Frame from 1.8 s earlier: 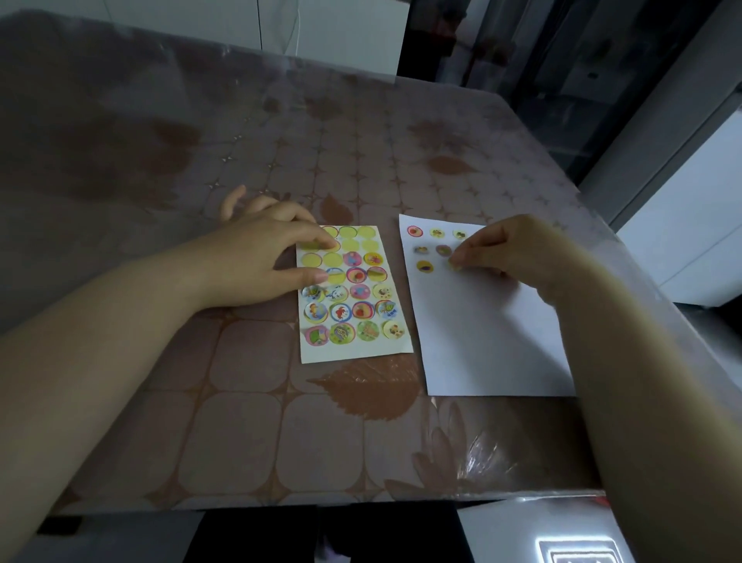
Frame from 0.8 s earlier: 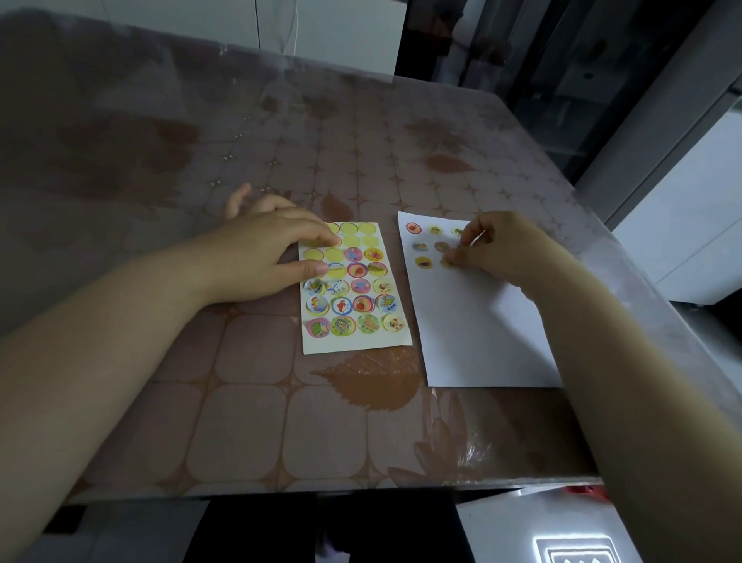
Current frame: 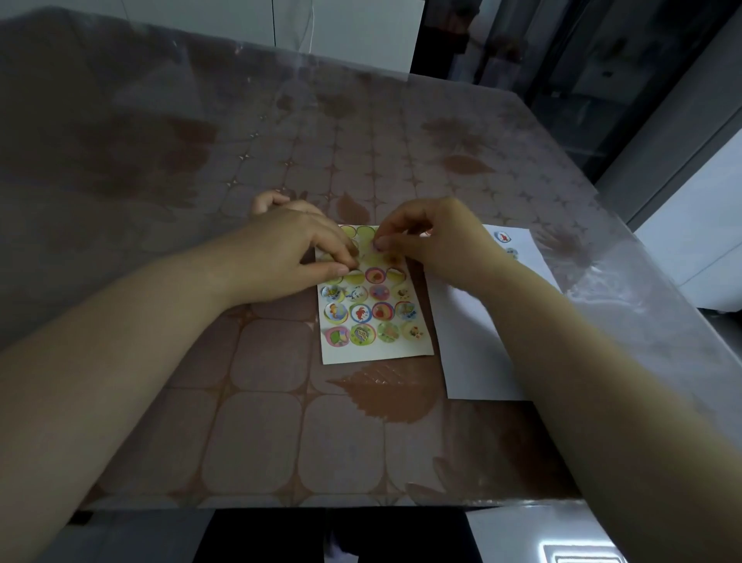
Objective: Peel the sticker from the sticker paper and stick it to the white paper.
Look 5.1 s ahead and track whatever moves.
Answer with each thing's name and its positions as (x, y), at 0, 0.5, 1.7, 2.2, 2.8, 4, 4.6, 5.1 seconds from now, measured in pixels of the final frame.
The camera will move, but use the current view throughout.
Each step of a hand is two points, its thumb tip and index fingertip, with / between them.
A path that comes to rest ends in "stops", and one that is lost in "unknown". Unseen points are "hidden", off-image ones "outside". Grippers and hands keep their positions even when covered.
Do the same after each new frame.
round pink sticker: (378, 247) (495, 267) (489, 269) stops
round yellow-orange sticker: (392, 259) (392, 259) (392, 259) (392, 259) (393, 257) (391, 247) (388, 249) (413, 221)
left hand: (357, 273)/(365, 265) (352, 262)/(366, 259) (349, 262)/(364, 258) (350, 257)/(367, 254) (370, 244)/(368, 197) (368, 249)/(382, 212) (368, 246)/(381, 191) (378, 255)/(387, 240)
right hand: (376, 242)/(374, 242) (487, 267)/(495, 268) (433, 239)/(427, 238) (390, 263)/(378, 250) (400, 246)/(393, 231) (386, 245)/(383, 226) (387, 247)/(382, 239) (417, 220)/(407, 210)

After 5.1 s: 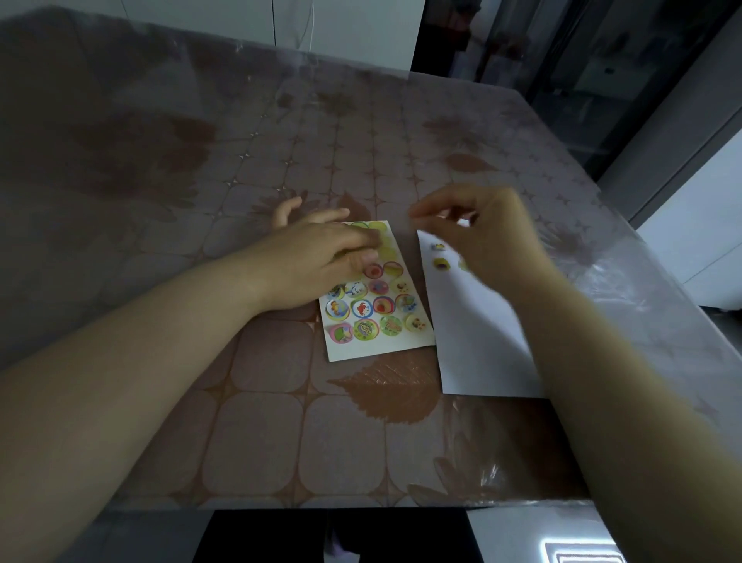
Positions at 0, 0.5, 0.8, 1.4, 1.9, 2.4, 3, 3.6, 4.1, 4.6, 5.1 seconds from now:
yellow sticker sheet: (370, 288) (369, 293) (369, 294) (370, 296) (368, 296) (358, 298) (357, 296) (357, 297) (357, 298) (361, 293) (361, 293)
round yellow-orange sticker: (414, 221) (517, 258) (519, 268) (517, 271) stops
round yellow-green sticker: hidden hidden hidden hidden (330, 279) (327, 279) (323, 279) (323, 274) (325, 262) (403, 225) (450, 277)
left hand: (379, 254)/(387, 239) (379, 257)/(393, 240) (374, 257)/(394, 240) (370, 249)/(393, 224) (324, 242)/(353, 231) (327, 268)/(345, 250) (321, 291)/(343, 260) (317, 290)/(343, 255) (321, 295)/(340, 259) (319, 287)/(347, 253) (321, 287)/(350, 252)
right hand: (418, 219)/(408, 209) (510, 258)/(512, 254) (508, 267)/(513, 264) (505, 269)/(523, 249) (400, 246)/(398, 246) (331, 281)/(318, 269) (320, 280)/(313, 277) (326, 264)/(316, 260) (326, 255)/(325, 255) (403, 214)/(401, 222) (453, 269)/(452, 275)

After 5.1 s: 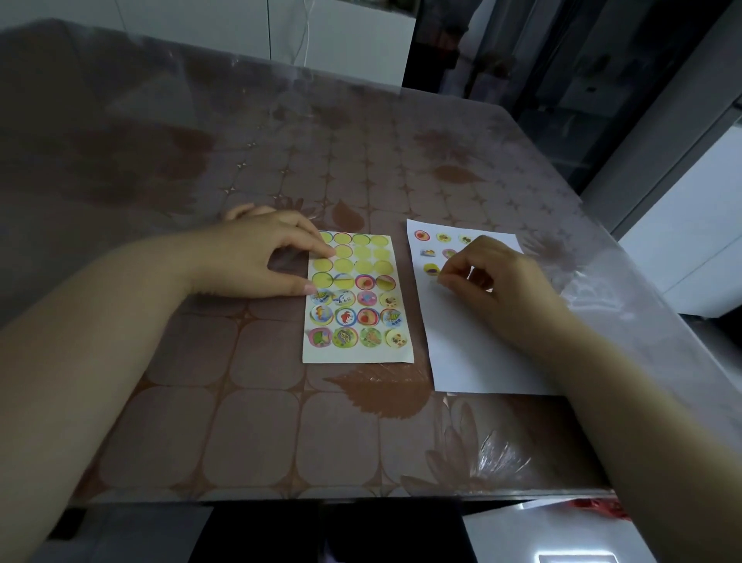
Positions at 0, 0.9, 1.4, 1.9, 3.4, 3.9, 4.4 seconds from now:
round blue-rimmed sticker: (344, 281) (344, 281) (343, 276) (465, 286) hidden hidden (462, 293)
round red sticker: (365, 282) (365, 282) (365, 282) (365, 282) (364, 282) (375, 254) (487, 288)
left hand: (317, 290)/(345, 257) (319, 290)/(346, 255) (334, 292)/(349, 259) (336, 291)/(356, 262) (342, 291)/(363, 264) (346, 299)/(369, 271) (349, 298)/(373, 270)
right hand: (443, 274)/(442, 279) (415, 266)/(398, 249) (342, 265)/(337, 266) (462, 286)/(461, 281) (357, 275)/(352, 282) (379, 245)/(376, 252) (474, 276)/(478, 286)

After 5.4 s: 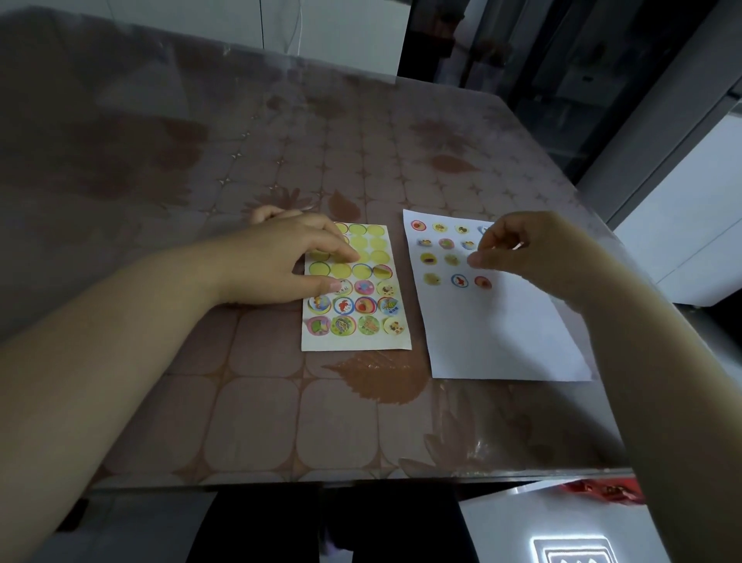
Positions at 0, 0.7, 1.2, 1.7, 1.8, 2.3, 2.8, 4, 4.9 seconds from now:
round pink-rimmed yellow sticker: (383, 272) (383, 272) (398, 246) (519, 260) (521, 264) (510, 277) (506, 282) stops
left hand: (345, 285)/(369, 258) (351, 287)/(373, 258) (345, 283)/(378, 265) (344, 284)/(372, 256) (345, 285)/(371, 256) (347, 286)/(373, 257) (346, 287)/(372, 260) (347, 286)/(371, 255) (320, 303)/(339, 230)
right hand: (463, 259)/(478, 257) (395, 254)/(393, 251) (397, 248)/(394, 247) (519, 252)/(515, 251) (513, 261)/(513, 248) (500, 268)/(505, 272) (492, 282)/(513, 259) (537, 256)/(490, 247) (320, 285)/(311, 275)

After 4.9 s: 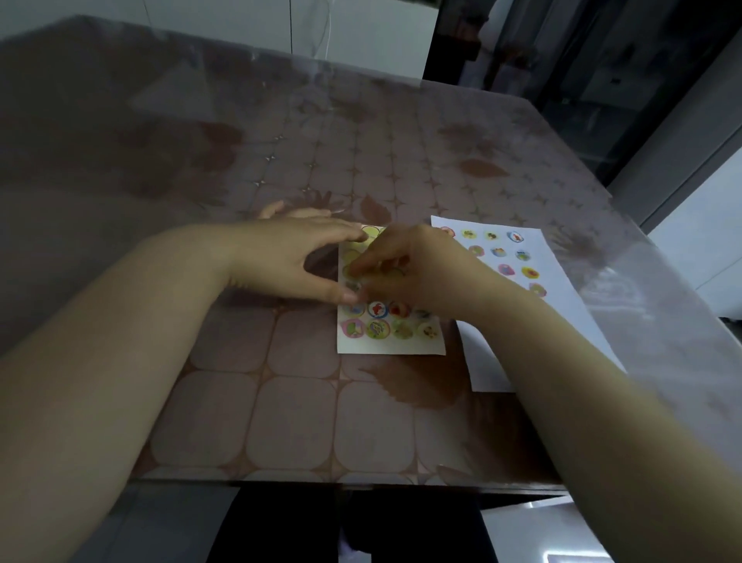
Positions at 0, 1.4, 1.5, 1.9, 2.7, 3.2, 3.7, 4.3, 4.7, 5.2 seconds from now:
round green-and-blue sticker: hidden (359, 272) (399, 235) (481, 305) (473, 311) (471, 308) stops
round white-and-green sticker: (382, 288) (382, 288) (382, 288) (382, 288) (382, 288) (382, 288) (382, 288) (379, 278) (503, 302) (498, 309)
left hand: (357, 305)/(373, 233) (363, 312)/(378, 237) (363, 309)/(374, 238) (358, 295)/(381, 225) (379, 301)/(396, 226) (370, 283)/(389, 233) (367, 282)/(393, 223) (370, 298)/(390, 239) stops
right hand: (355, 287)/(346, 278) (370, 269)/(354, 249) (398, 244)/(387, 221) (469, 301)/(472, 304) (448, 269)/(461, 268) (454, 313)/(485, 296) (396, 264)/(395, 260) (377, 273)/(377, 272) (489, 305)/(496, 304) (488, 307)/(494, 302)

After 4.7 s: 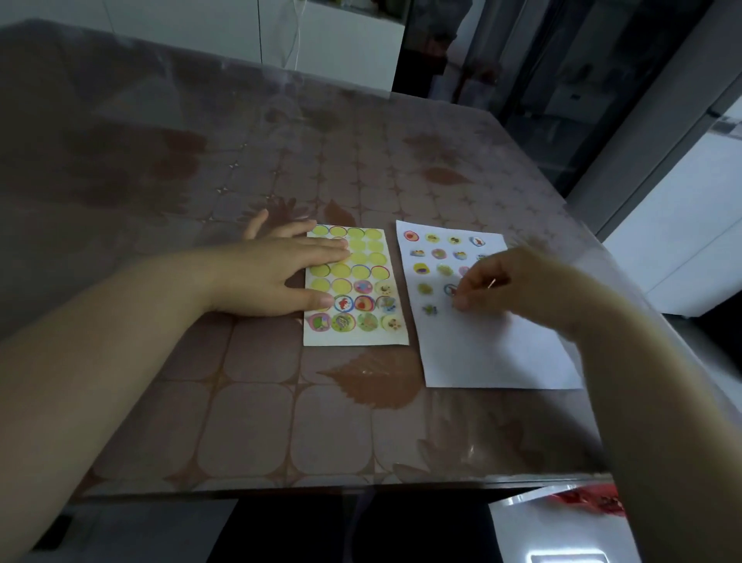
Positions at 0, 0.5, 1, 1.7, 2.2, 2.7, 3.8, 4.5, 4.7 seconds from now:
round pink-and-blue sticker: (363, 287) (363, 287) (363, 287) (362, 286) (375, 266) (476, 299) (471, 308) hidden hidden
left hand: (333, 301)/(354, 248) (333, 301)/(356, 245) (336, 305)/(358, 247) (347, 304)/(368, 244) (351, 304)/(376, 263) (350, 304)/(375, 263) (348, 288)/(368, 261) (344, 284)/(368, 265) (346, 283)/(370, 258)
right hand: (447, 306)/(454, 304) (447, 308)/(453, 303) (446, 307)/(465, 288) (358, 287)/(356, 283) (367, 258)/(372, 267) (465, 293)/(469, 297) (462, 306)/(468, 296) (381, 291)/(378, 287) (385, 281)/(383, 285)

